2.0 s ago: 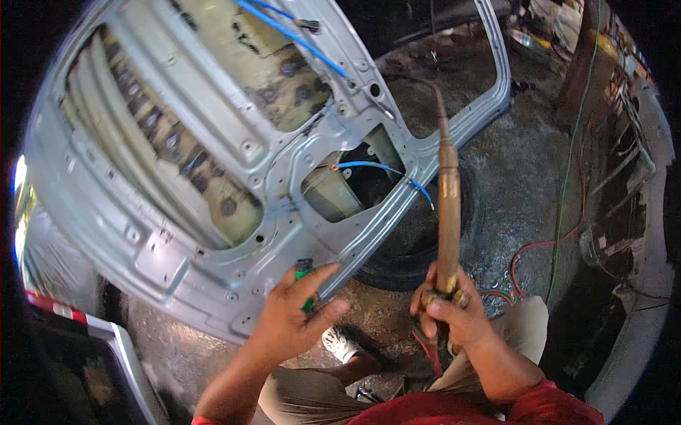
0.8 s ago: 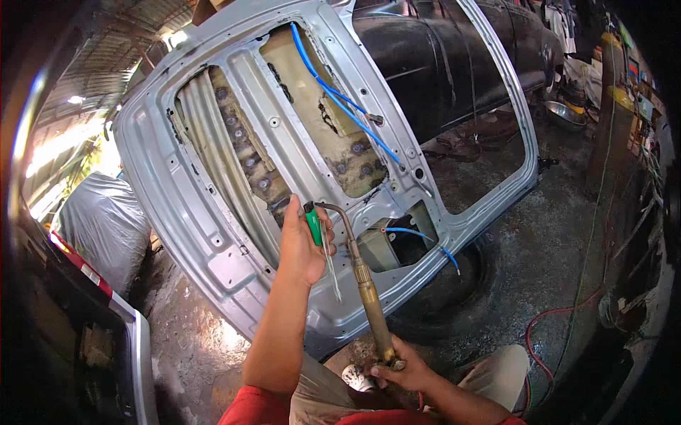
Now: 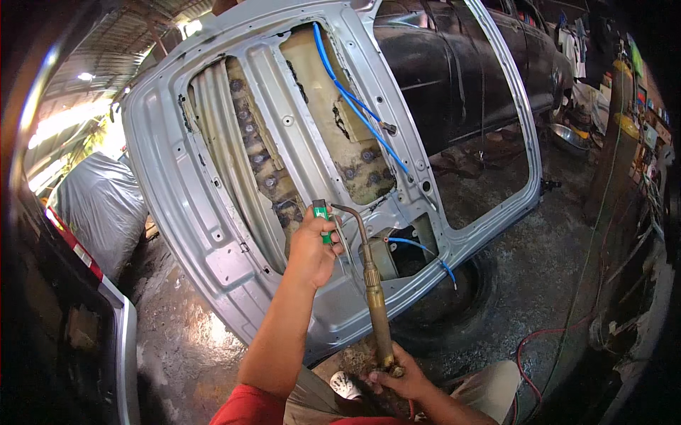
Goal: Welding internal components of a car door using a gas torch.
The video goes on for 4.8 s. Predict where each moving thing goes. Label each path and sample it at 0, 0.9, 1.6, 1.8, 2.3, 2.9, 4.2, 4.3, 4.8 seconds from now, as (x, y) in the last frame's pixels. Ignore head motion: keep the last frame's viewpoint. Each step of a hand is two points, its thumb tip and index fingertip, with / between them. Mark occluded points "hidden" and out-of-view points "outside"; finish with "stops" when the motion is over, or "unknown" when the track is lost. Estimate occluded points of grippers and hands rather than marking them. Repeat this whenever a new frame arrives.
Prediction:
brass gas welding torch: (376, 301) (389, 297) (382, 301) (385, 299) (368, 299) (360, 257) (429, 241) (428, 245) (429, 251)
green lighter: (322, 221) (335, 233) (327, 224) (325, 234) (338, 290) (293, 258) (361, 246) stops
thin metal filler rod: (347, 250) (355, 273) (348, 259) (349, 283) (333, 259) (298, 221) (376, 218) stops
left hand: (328, 220)/(330, 211) (317, 206)/(340, 229) (311, 199)/(332, 219) (312, 228)/(326, 228) (360, 291)/(359, 293) (323, 270)/(317, 245) (370, 249)/(369, 226) stops
right hand: (369, 374)/(372, 354) (377, 372)/(383, 348) (376, 377)/(375, 350) (379, 376)/(380, 353) (369, 387)/(370, 357) (393, 368)/(388, 359) (440, 286)/(443, 280) (440, 290)/(442, 285) (439, 289)/(443, 286)

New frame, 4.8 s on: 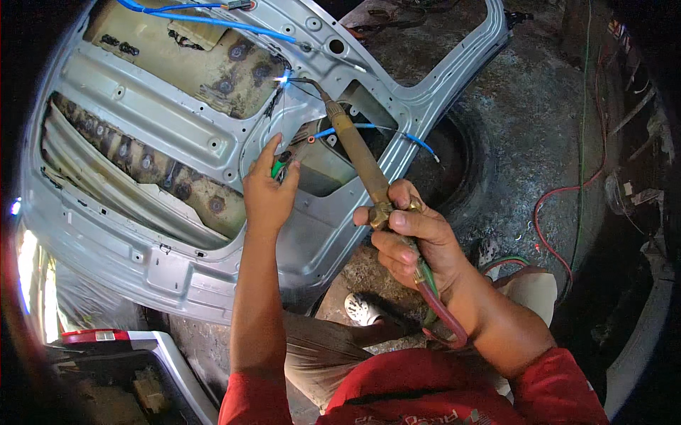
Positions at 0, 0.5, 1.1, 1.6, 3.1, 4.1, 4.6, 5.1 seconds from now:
brass gas welding torch: (356, 151) (358, 153) (350, 151) (317, 183) (361, 143) stops
green lighter: (279, 167) (279, 165) (255, 154) (191, 109) (300, 165) (303, 159) stops
thin metal filler rod: (283, 125) (283, 124) (262, 119) (232, 154) (287, 117) (289, 115) stops
left hand: (291, 166)/(277, 138) (294, 164)/(280, 135) (278, 143)/(259, 122) (167, 94)/(198, 105) (308, 173)/(283, 126) (311, 169)/(288, 122) stops
right hand: (398, 215)/(405, 203) (395, 212)/(404, 202) (402, 222)/(403, 214) (443, 278)/(424, 275) (420, 226)/(424, 211) (417, 191)/(410, 199) (415, 185)/(409, 197) (410, 188)/(405, 192)

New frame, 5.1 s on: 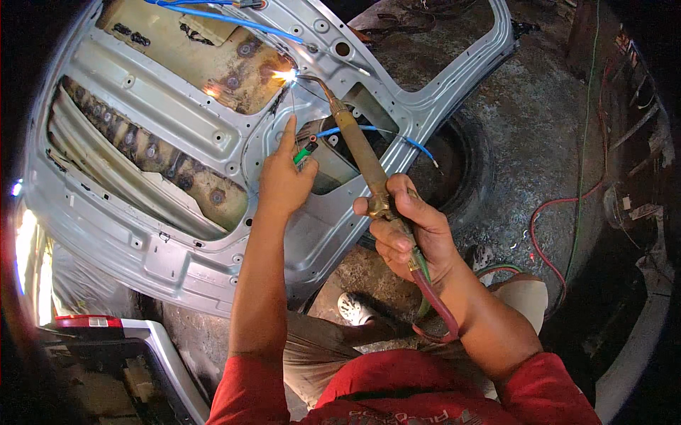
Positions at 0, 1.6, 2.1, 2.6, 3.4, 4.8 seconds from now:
brass gas welding torch: (358, 145) (359, 145) (358, 146) (358, 147) (356, 148) (399, 149)
green lighter: (303, 152) (303, 150) (302, 150) (302, 149) (300, 149) (404, 287)
thin metal filler rod: (294, 108) (294, 108) (294, 108) (293, 107) (292, 107) (405, 256)
left hand: (311, 162)/(291, 115) (311, 158)/(292, 113) (310, 157)/(291, 113) (310, 156)/(291, 114) (310, 156)/(290, 114) (398, 299)/(398, 269)
right hand: (405, 188)/(400, 192) (404, 190)/(397, 189) (404, 190)/(398, 192) (404, 193)/(397, 194) (403, 193)/(397, 195) (494, 259)/(484, 253)

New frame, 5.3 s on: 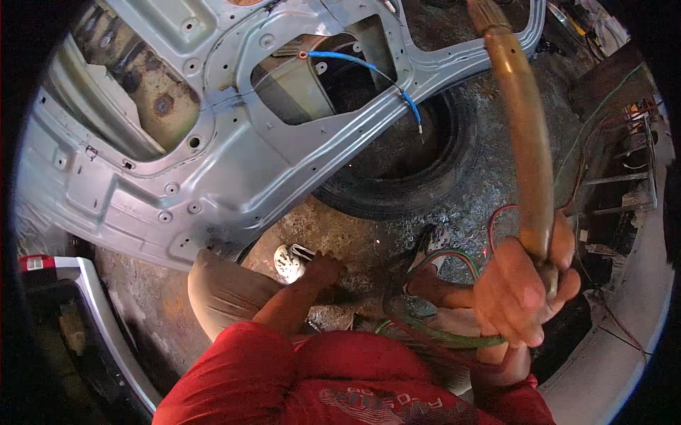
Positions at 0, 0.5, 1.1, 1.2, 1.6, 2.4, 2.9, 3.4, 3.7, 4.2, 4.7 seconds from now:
brass gas welding torch: (526, 122) (528, 125) (520, 83) (516, 83) (508, 80) (501, 79) (531, 104) (530, 118) (500, 116) (431, 94) (417, 67)
left hand: (328, 274)/(340, 260) (347, 270)/(347, 248) (154, 36)/(125, 48) (153, 20)/(137, 32) (149, 7)/(148, 12) outside/(137, 4) (141, 8)/(125, 21) (322, 266)/(323, 256) (324, 263)/(327, 251) (312, 246)/(323, 221) (253, 58)/(250, 21)
right hand: (583, 270)/(560, 260) (575, 285)/(559, 276) (579, 270)/(558, 260) (574, 258)/(553, 250) (568, 239)/(545, 229) (568, 237)/(544, 231) (587, 261)/(563, 250) (577, 245)/(552, 222) (546, 214)/(501, 191) (501, 211)/(491, 210) (470, 158)/(449, 162)

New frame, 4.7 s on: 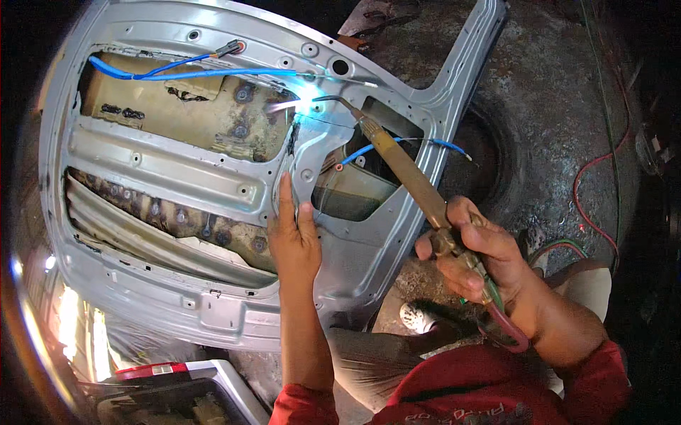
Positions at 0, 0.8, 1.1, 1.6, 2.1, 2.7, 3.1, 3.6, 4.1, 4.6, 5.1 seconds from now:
brass gas welding torch: (404, 170) (399, 167) (390, 168) stops
left hand: (305, 203)/(285, 175) (297, 195)/(283, 171) (295, 194)/(282, 171) (294, 192)/(283, 170) (291, 192)/(283, 173) (291, 191)/(282, 172) (290, 190)/(283, 172) (291, 190)/(282, 173) (289, 190)/(282, 172) stops
right hand: (475, 219)/(466, 225) (467, 212)/(458, 214) (458, 215)/(451, 217) (448, 217)/(444, 219) stops

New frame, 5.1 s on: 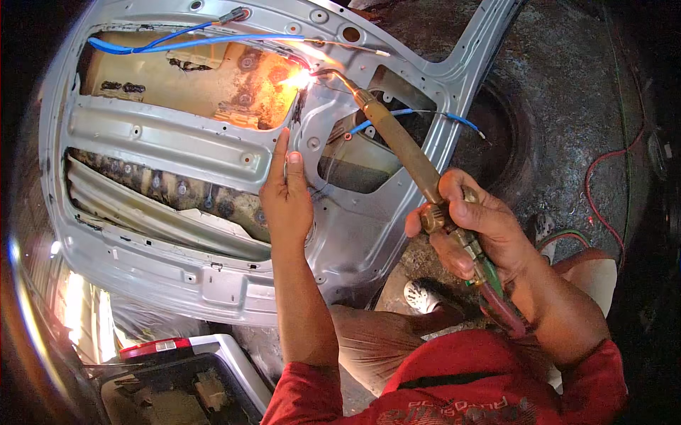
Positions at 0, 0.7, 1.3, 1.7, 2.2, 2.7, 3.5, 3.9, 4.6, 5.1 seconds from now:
brass gas welding torch: (397, 138) (398, 137) (396, 138) (394, 139) (429, 145) (502, 127) (497, 140) (483, 126) (521, 91) (446, 98)
left hand: (294, 154)/(286, 138) (296, 154)/(290, 141) (293, 152)/(285, 136) (291, 152)/(284, 138) (423, 272)/(414, 244) (457, 279)/(453, 269) (309, 208)/(287, 197) (231, 147)/(200, 170) (194, 157)/(195, 163) (193, 158)/(190, 162)
right hand: (461, 196)/(456, 197) (459, 195)/(455, 199) (456, 197)/(453, 200) (457, 196)/(453, 201) (526, 237)/(518, 229) (589, 245)/(579, 241) (577, 252)/(572, 246) (575, 260)/(567, 249) (602, 235)/(584, 228) (519, 190)/(453, 172)

